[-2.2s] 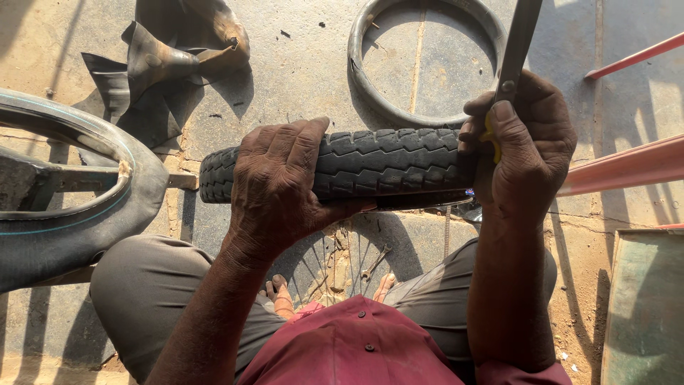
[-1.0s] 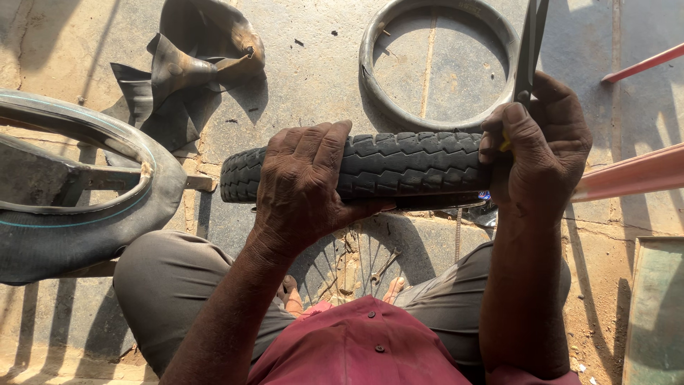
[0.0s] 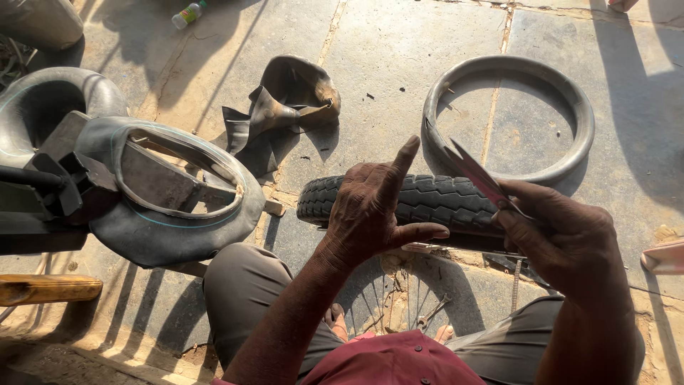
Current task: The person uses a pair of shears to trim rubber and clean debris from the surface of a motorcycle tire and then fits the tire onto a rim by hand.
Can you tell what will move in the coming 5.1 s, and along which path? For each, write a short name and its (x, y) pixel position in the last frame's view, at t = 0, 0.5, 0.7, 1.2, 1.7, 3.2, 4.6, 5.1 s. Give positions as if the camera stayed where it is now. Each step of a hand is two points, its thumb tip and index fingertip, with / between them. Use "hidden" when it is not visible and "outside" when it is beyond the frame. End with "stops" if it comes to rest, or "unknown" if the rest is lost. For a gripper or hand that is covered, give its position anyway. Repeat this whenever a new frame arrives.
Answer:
metal shears with yellow handle: (498, 199) (490, 206) (486, 206) (488, 204) (484, 189) (559, 247) (577, 158) (572, 155)
black motorcycle tire on spoked rim: (433, 205) (432, 206) (437, 205) (448, 209) (452, 209) (442, 205) (429, 192) (434, 195)
left hand: (443, 234)/(409, 141) (445, 236)/(422, 147) (445, 236)/(428, 151) (446, 235)/(423, 164) (451, 242)/(425, 180) (452, 233)/(414, 168) (457, 226)/(415, 161) (457, 230)/(414, 161)
right hand: (505, 217)/(502, 187) (495, 225)/(493, 198) (494, 223)/(495, 198) (503, 227)/(502, 200) (507, 208)/(521, 166) (589, 261)/(570, 237) (587, 165)/(619, 130) (535, 171)/(632, 135)

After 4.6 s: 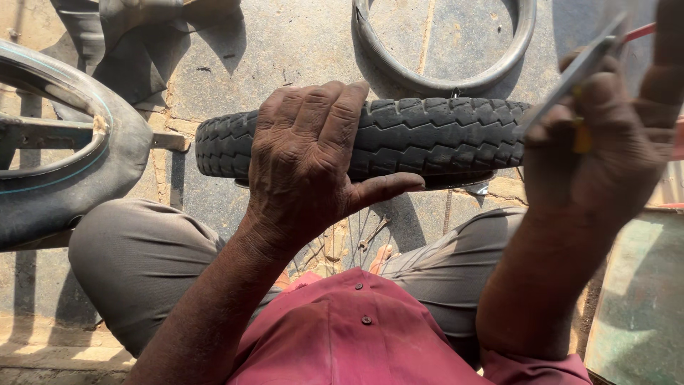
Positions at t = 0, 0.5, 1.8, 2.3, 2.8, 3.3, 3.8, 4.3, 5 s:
metal shears with yellow handle: (577, 77) (576, 74) (599, 60) hidden hidden hidden hidden hidden hidden
black motorcycle tire on spoked rim: (379, 141) (386, 146) (408, 166) (410, 179) (412, 183) (401, 184) (403, 175) (398, 154) (394, 128)
left hand: (418, 185)/(357, 93) (419, 191)/(356, 93) (431, 207)/(372, 115) (433, 218)/(375, 127) (432, 213)/(372, 123) (442, 216)/(384, 121) (444, 218)/(385, 120) (419, 205)/(373, 92) (372, 176)/(315, 77)
right hand: (594, 89)/(641, 31) (523, 100)/(664, 39) (595, 103)/(592, 81) unknown

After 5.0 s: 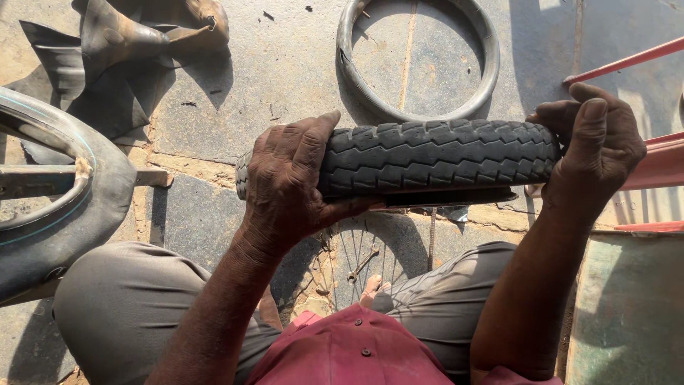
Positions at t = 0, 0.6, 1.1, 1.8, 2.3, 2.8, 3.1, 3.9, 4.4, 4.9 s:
black motorcycle tire on spoked rim: (398, 160) (398, 164) (398, 164) (388, 173) (406, 160) (414, 161) (417, 171) (427, 174) (430, 176) (437, 167)
left hand: (380, 204)/(332, 117) (382, 205)/(334, 119) (381, 204)/(334, 120) (385, 211)/(329, 128) (353, 195)/(305, 121) (332, 186)/(280, 115) (355, 206)/(300, 136) (462, 216)/(428, 118) (414, 218)/(365, 139) (429, 211)/(390, 130)
right hand: (594, 107)/(570, 100) (587, 116)/(572, 106) (583, 115)/(571, 107) (574, 112)/(568, 106) (561, 121)/(550, 109) (531, 159)/(505, 101) (568, 143)/(505, 110) (554, 162)/(507, 119) (611, 127)/(553, 102) (621, 121)/(564, 105)

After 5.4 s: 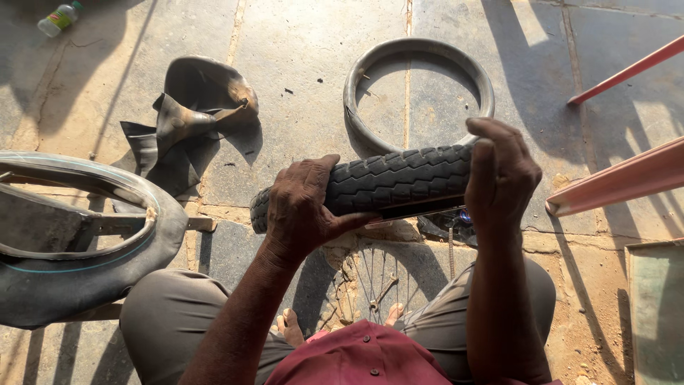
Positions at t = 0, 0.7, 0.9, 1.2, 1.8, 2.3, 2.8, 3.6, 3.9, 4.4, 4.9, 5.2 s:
black motorcycle tire on spoked rim: (385, 185) (392, 184) (393, 184) (394, 186) (393, 184) (395, 179) (394, 178) (398, 176) (398, 174) (399, 172) (387, 167) (385, 171)
left hand: (376, 218)/(335, 157) (362, 215)/(319, 155) (358, 212)/(320, 159) (358, 212)/(320, 163) (361, 214)/(317, 145) (347, 199)/(297, 142) (343, 217)/(320, 194) (344, 201)/(321, 198) (343, 196)/(322, 196) (337, 192)/(322, 191) (336, 197)/(313, 196) (331, 201)/(302, 184)
right hand: (482, 138)/(468, 125) (435, 150)/(440, 134) (412, 175)/(430, 139) (395, 213)/(418, 142) (391, 214)/(420, 137) (379, 203)/(423, 138) (380, 199)/(426, 137) (379, 200)/(424, 134) (381, 198)/(424, 133) (380, 193)/(424, 130) (377, 191)/(421, 128) (386, 197)/(421, 134)

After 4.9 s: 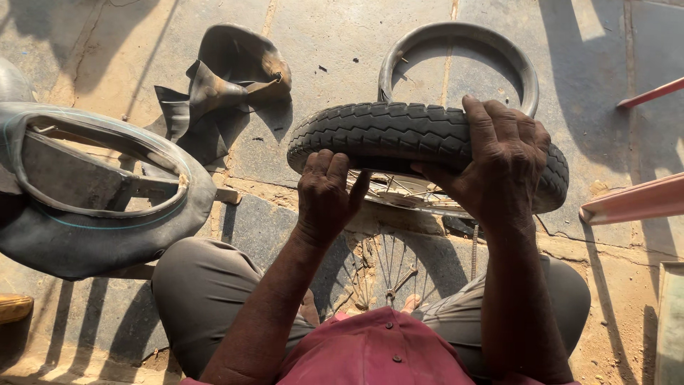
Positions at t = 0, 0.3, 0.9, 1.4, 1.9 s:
black motorcycle tire on spoked rim: (427, 142) (425, 145) (434, 148) (435, 148) (395, 130)
left hand: (369, 169)/(347, 166) (368, 170)/(340, 150) (378, 176)/(344, 119) (375, 175)/(339, 120) (399, 153)/(353, 82)
right hand: (414, 166)/(469, 104) (421, 173)/(468, 110) (434, 176)/(474, 108) (483, 130)/(482, 110) (506, 107)/(486, 95)

